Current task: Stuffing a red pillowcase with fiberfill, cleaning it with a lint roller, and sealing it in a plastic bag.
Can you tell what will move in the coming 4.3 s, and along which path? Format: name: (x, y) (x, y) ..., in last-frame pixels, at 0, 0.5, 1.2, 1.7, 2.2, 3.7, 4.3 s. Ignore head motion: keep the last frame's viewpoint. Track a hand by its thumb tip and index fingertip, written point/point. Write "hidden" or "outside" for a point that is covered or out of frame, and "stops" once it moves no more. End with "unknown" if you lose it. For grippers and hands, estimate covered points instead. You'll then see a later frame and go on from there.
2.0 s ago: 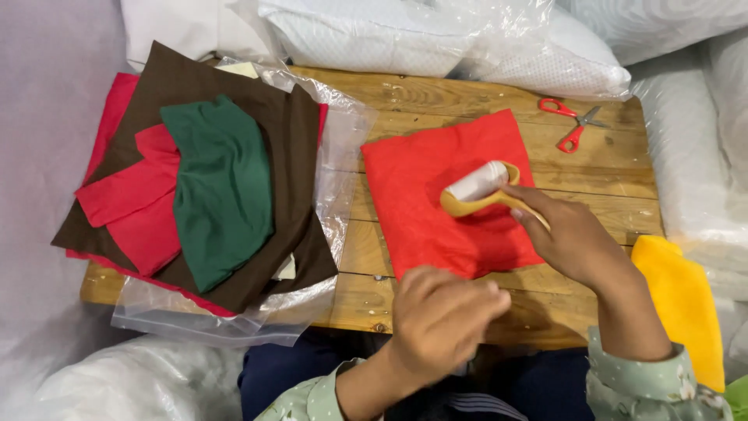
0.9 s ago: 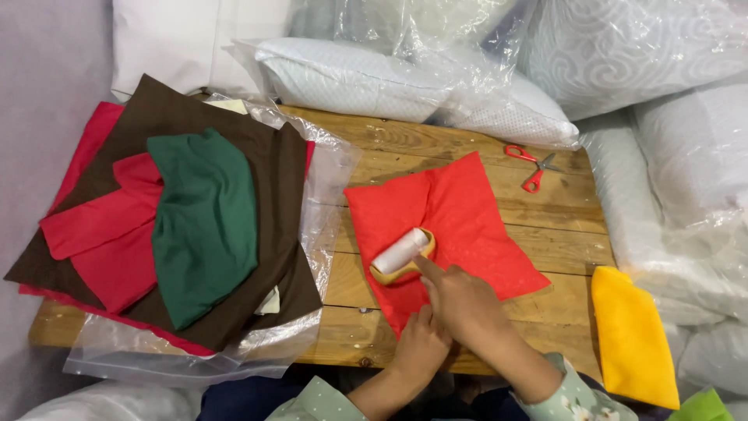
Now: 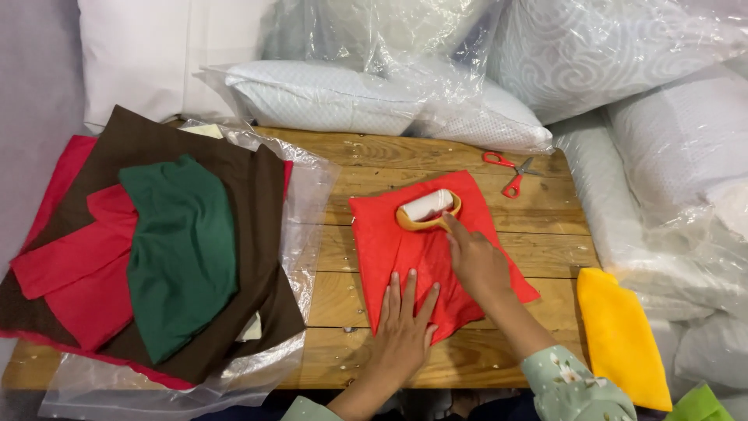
small red pillow: (435, 254) (435, 254) (435, 254) (435, 254) (435, 254) (435, 270) (481, 299)
yellow-handled lint roller: (432, 218) (400, 264) (465, 246) (441, 251) (420, 223) (497, 185) (525, 214)
left hand: (437, 323)/(437, 285) (446, 343)/(446, 307) (440, 335)/(437, 295) (511, 402)/(518, 385) outside (397, 323)/(408, 316) (383, 280)/(398, 273)
right hand: (449, 240)/(448, 214) (417, 284)/(412, 257) (485, 266)/(482, 242) (467, 278)/(458, 249) (441, 248)/(432, 222) (507, 208)/(510, 187) (510, 245)/(524, 216)

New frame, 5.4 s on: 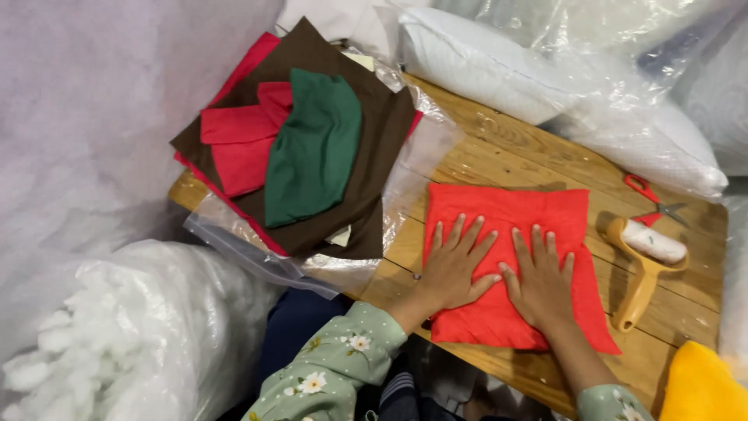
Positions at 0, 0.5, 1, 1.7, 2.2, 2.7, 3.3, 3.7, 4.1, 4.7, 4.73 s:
clear zip bag: hidden hidden hidden hidden hidden (385, 145) (385, 147) (407, 160) (425, 164) (495, 228) (500, 226)
pile of brown, red and green pillowcases: (294, 143) (294, 143) (292, 142) (291, 137) (286, 133) (234, 125) (225, 130) (264, 127) (277, 129) (300, 143) (300, 143)
left hand: (497, 279)/(495, 235) (418, 186)/(407, 150) (297, 155)/(293, 131) (379, 225)/(368, 176) (340, 165)/(348, 146) (254, 135)/(259, 99) (257, 141)/(263, 103) (314, 153)/(334, 129) (341, 164)/(345, 137) (473, 293)/(505, 286) (471, 285)/(500, 280)
right hand: (502, 265)/(515, 232) (504, 263)/(520, 233) (499, 253)/(520, 227) (396, 216)/(414, 203) (366, 208)/(380, 186) (389, 188)/(402, 186) (371, 209)/(356, 203) (363, 214)/(362, 215) (425, 181)/(422, 182) (573, 255)/(583, 239) (571, 252)/(589, 239)

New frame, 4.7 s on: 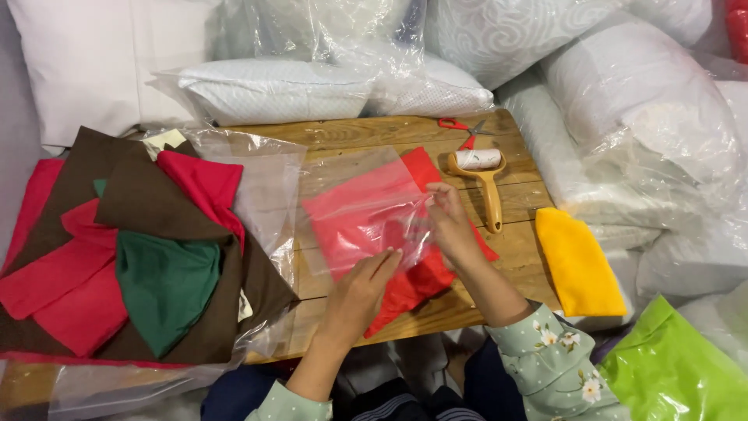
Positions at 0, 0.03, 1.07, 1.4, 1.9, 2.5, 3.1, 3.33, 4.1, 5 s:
small red pillow: (397, 240) (397, 240) (397, 240) (397, 240) (441, 220) (487, 250) (408, 267) (413, 268) (379, 299) (401, 282)
clear zip bag: (365, 216) (367, 213) (326, 200) (337, 217) (327, 209) (341, 189) (331, 203) (333, 199) (325, 190) (346, 150)
left hand: (383, 279)/(401, 257) (377, 273)/(394, 254) (291, 236)/(311, 235) (312, 234)/(321, 222) (302, 243)/(325, 234) (358, 222)/(375, 183) (366, 261)/(377, 223) (372, 261)/(379, 216) (371, 256)/(384, 198) (384, 247)/(386, 240)
right hand: (431, 201)/(431, 185) (427, 200)/(435, 182) (424, 208)/(446, 177) (365, 274)/(391, 212) (454, 223)/(441, 189) (492, 274)/(471, 226) (414, 236)/(436, 203) (412, 212)/(429, 201) (388, 247)/(374, 221) (396, 237)/(410, 243)

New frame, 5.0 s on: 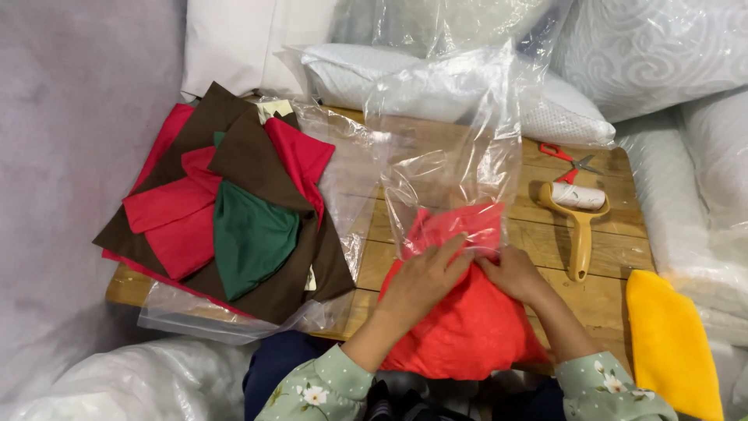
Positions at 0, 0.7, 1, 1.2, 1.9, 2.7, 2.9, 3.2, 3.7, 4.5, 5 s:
small red pillow: (462, 302) (464, 280) (468, 265) (471, 262) (471, 257) (430, 259) (454, 240) (457, 229) (462, 248) (460, 257) (454, 229)
clear zip bag: (450, 158) (438, 182) (441, 190) (441, 190) (426, 189) (406, 204) (446, 200) (470, 173) (458, 208) (450, 221) (448, 219)
left hand: (460, 264)/(464, 258) (434, 260)/(427, 257) (408, 239)/(403, 219) (419, 242)/(423, 235) (427, 252)/(430, 241) (448, 267)/(465, 242) (480, 315)/(507, 289) (388, 218)/(378, 201) (414, 228)/(428, 228) (469, 287)/(416, 239) (452, 266)/(404, 240)
right hand: (469, 256)/(481, 264) (432, 289)/(439, 243) (454, 266)/(441, 240) (453, 253)/(445, 246) (454, 247)/(449, 242) (432, 267)/(435, 237) (450, 248)/(448, 220) (465, 237)/(469, 206) (468, 234)/(469, 227) (452, 246)/(465, 219) (457, 223)/(439, 199)

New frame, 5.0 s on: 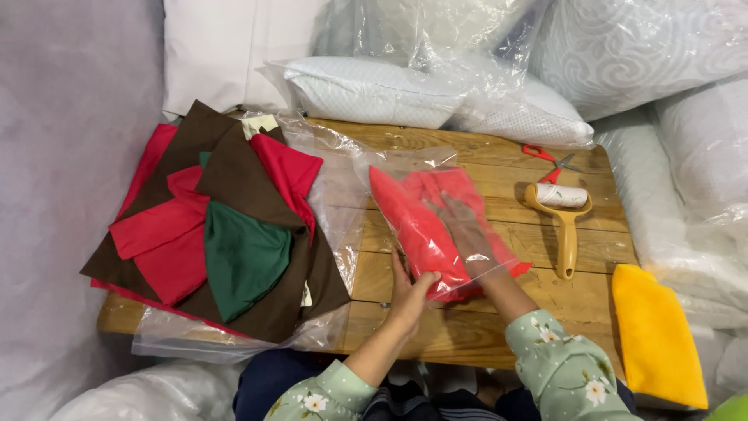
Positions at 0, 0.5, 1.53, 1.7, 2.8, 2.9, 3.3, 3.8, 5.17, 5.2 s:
small red pillow: (442, 232) (434, 223) (438, 204) (439, 205) (431, 206) (440, 222) (458, 316) (435, 315) stops
clear zip bag: (435, 222) (434, 214) (444, 215) (442, 216) (431, 214) (440, 230) (461, 301) (432, 303) stops
left hand: (441, 270)/(393, 246) (443, 281)/(409, 253) (425, 260)/(390, 243) (423, 259)/(378, 242) (369, 271)/(382, 247) (370, 267)/(380, 250) (372, 277)/(357, 253) (390, 239)/(370, 208) (439, 287)/(432, 260) (439, 288)/(432, 262)
right hand: (444, 226)/(425, 203) (404, 207)/(400, 185) (436, 255)/(418, 222) (442, 324)/(431, 294) (475, 285)/(472, 264) (511, 266)/(501, 256) (595, 257)/(578, 235) (495, 245)/(502, 215) (460, 261)/(456, 238) (458, 261)/(455, 234)

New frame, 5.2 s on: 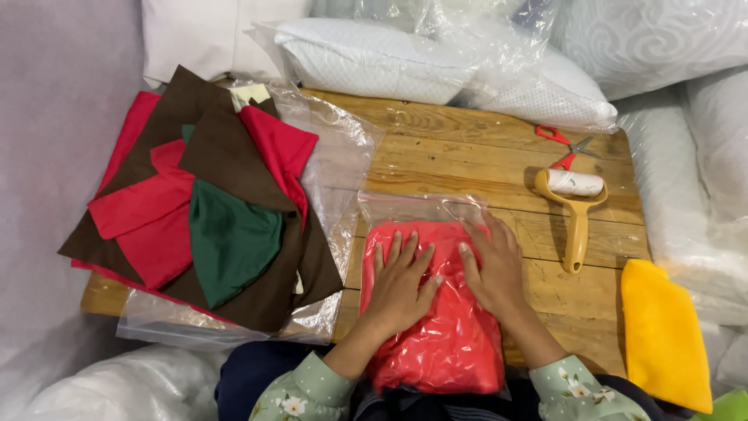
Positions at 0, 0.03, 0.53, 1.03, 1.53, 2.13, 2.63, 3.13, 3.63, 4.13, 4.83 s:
small red pillow: (432, 306) (432, 306) (432, 306) (436, 307) (442, 326) (437, 335) (453, 338) (443, 363) (443, 352) (438, 350) (438, 357)
clear zip bag: (430, 292) (430, 292) (430, 292) (434, 296) (442, 308) (441, 313) (454, 316) (454, 347) (452, 339) (448, 334) (446, 338)
left hand: (439, 278)/(432, 249) (439, 279)/(432, 251) (422, 260)/(409, 226) (395, 237)/(351, 215) (372, 223)/(376, 217) (357, 232)/(357, 222) (357, 236)/(372, 227) (454, 299)/(464, 296) (454, 327)/(453, 290) (449, 288)/(445, 281) (440, 285)/(436, 267)
right hand: (462, 251)/(459, 226) (459, 250)/(458, 222) (445, 249)/(445, 222) (476, 224)/(507, 207) (542, 225)/(543, 207) (547, 232)/(555, 228) (579, 236)/(599, 180) (460, 326)/(467, 297) (470, 309)/(474, 303) (460, 291)/(461, 291) (454, 280)/(451, 280)

